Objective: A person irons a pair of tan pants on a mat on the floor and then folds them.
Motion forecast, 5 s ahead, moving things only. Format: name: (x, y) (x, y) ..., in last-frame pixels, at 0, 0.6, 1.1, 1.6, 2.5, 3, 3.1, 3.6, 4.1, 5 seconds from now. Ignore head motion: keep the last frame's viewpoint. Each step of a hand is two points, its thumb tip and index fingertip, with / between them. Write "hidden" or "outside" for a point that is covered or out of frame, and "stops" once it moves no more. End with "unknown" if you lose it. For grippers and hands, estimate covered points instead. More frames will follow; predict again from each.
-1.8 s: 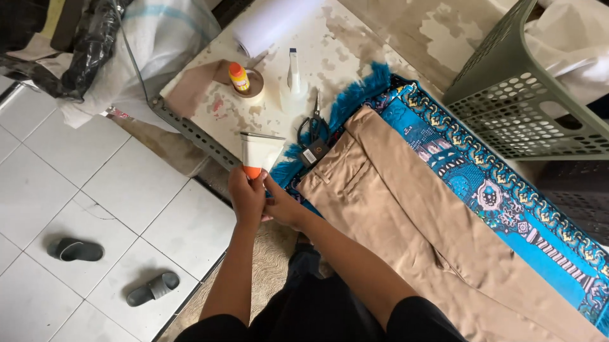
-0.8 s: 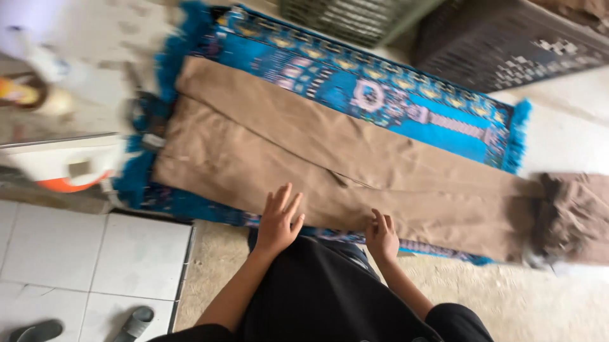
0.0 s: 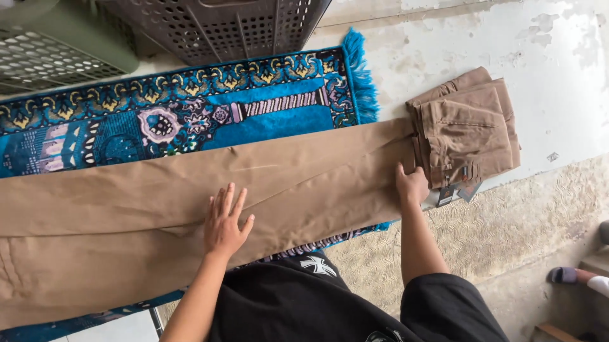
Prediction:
tan pants: (200, 214) (201, 213) (203, 214) (175, 219) (173, 219) (158, 218) (158, 216) (164, 212) stops
left hand: (253, 216)/(245, 190) (253, 216)/(248, 193) (254, 214)/(249, 190) (312, 161)/(312, 132) (281, 171)/(301, 173) (272, 169)/(262, 168) (261, 169)/(254, 175) (277, 159)/(264, 160) (253, 161)/(242, 162) (98, 190)/(110, 197)
right hand: (398, 163)/(412, 173) (406, 143)/(409, 155) (405, 133)/(413, 133) (311, 191)/(308, 185) (307, 180)/(304, 172) (268, 147)/(261, 132) (282, 158)/(287, 137) (282, 229)/(283, 221) (264, 239)/(263, 244) (128, 284)/(89, 297)

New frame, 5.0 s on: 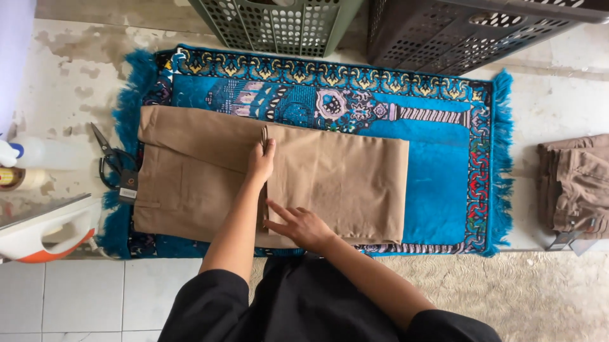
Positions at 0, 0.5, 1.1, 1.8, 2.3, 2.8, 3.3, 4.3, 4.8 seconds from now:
tan pants: (271, 181) (271, 178) (271, 177) (269, 179) (267, 179) (309, 187) (349, 186) stops
left hand: (272, 140)/(269, 150) (280, 170)/(263, 167) (285, 194)/(257, 185) (179, 214)/(169, 233) (157, 206)/(163, 204) (184, 219)/(186, 205) (244, 225)/(235, 235) (385, 185)/(382, 163) (372, 143)/(364, 143)
right hand: (286, 224)/(263, 223) (398, 199)/(412, 193) (396, 192)/(397, 192) (391, 190)/(393, 190) (392, 191)/(398, 183) (456, 185)/(462, 178) (472, 200)/(481, 201) (458, 187)/(479, 170) (455, 156)/(465, 138)

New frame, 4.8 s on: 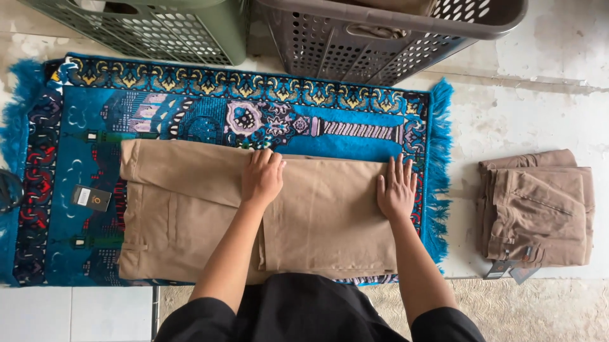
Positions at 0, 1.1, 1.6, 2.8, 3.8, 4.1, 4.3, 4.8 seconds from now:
left hand: (286, 164)/(276, 164) (303, 181)/(301, 160) (324, 226)/(324, 202) (311, 216)/(305, 191) (293, 179)/(279, 153) (287, 179)/(276, 154) stops
right hand: (380, 178)/(392, 158) (363, 187)/(376, 162) (344, 229)/(358, 202) (346, 222)/(352, 202) (353, 184)/(367, 161) (327, 191)/(326, 169) (387, 187)/(389, 167) (379, 244)/(389, 223)

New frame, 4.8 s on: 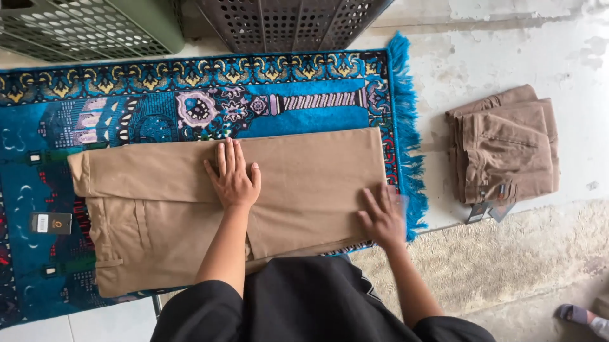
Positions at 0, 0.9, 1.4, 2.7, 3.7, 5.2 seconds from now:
white spray bottle: hidden hidden hidden outside outside (304, 315)
left hand: (254, 166)/(237, 141) (294, 265)/(305, 249) (270, 265)/(271, 241) outside (14, 276)/outside (257, 255)/(245, 256)
right hand: (359, 211)/(364, 189) (397, 230)/(411, 211) (286, 265)/(275, 244) outside outside (292, 278)/(302, 271)

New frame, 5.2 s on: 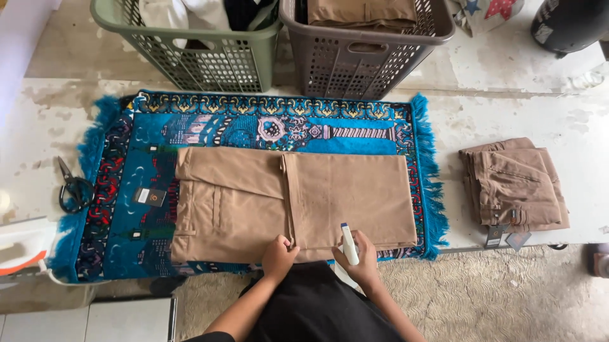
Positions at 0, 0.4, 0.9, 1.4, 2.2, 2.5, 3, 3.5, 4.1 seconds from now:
white spray bottle: (348, 260) (331, 252) (342, 278) (343, 286) (348, 274) (354, 269) (348, 260) (363, 273) (369, 280)
left hand: (297, 247)/(287, 248) (298, 247)/(298, 250) (302, 249)/(302, 244) (299, 249)/(301, 249) stops
right hand: (334, 249)/(342, 244) (320, 238)/(331, 233) (322, 273)/(336, 264) (330, 277)/(345, 275) (346, 259)/(353, 259) (354, 256)/(359, 255) (345, 247)/(352, 243) (352, 260)/(361, 253) (360, 263)/(370, 261)

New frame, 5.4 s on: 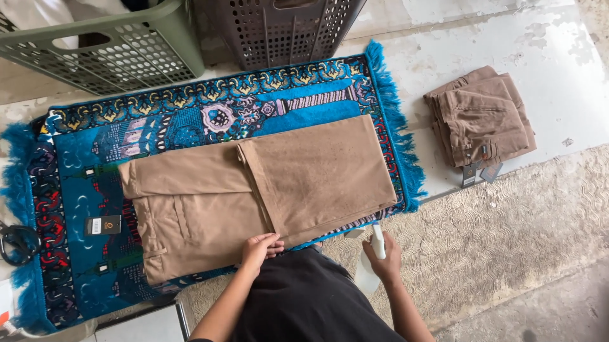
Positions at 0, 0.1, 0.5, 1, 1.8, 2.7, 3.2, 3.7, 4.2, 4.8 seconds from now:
white and orange iron: (5, 304) (5, 304) (5, 304) (5, 304) (5, 304) (5, 304) (5, 304) (5, 304) (5, 304) outside
white spray bottle: (371, 263) (375, 255) (377, 229) (386, 199) (391, 249) (326, 252) (229, 270) (99, 293) outside outside
left hand: (280, 235)/(277, 234) (279, 234)/(277, 234) (279, 234)/(276, 234) (278, 234)/(276, 234) (279, 235)/(276, 234) (271, 245)/(271, 242) (247, 294)/(242, 271) (137, 296)/(97, 294) outside outside
right hand: (364, 243)/(371, 241) (367, 235)/(376, 232) (369, 211)/(376, 208) (378, 178)/(388, 174) (386, 232)/(391, 229) (302, 244)/(313, 229) (205, 279)/(210, 263) (79, 323)/(79, 287) outside outside

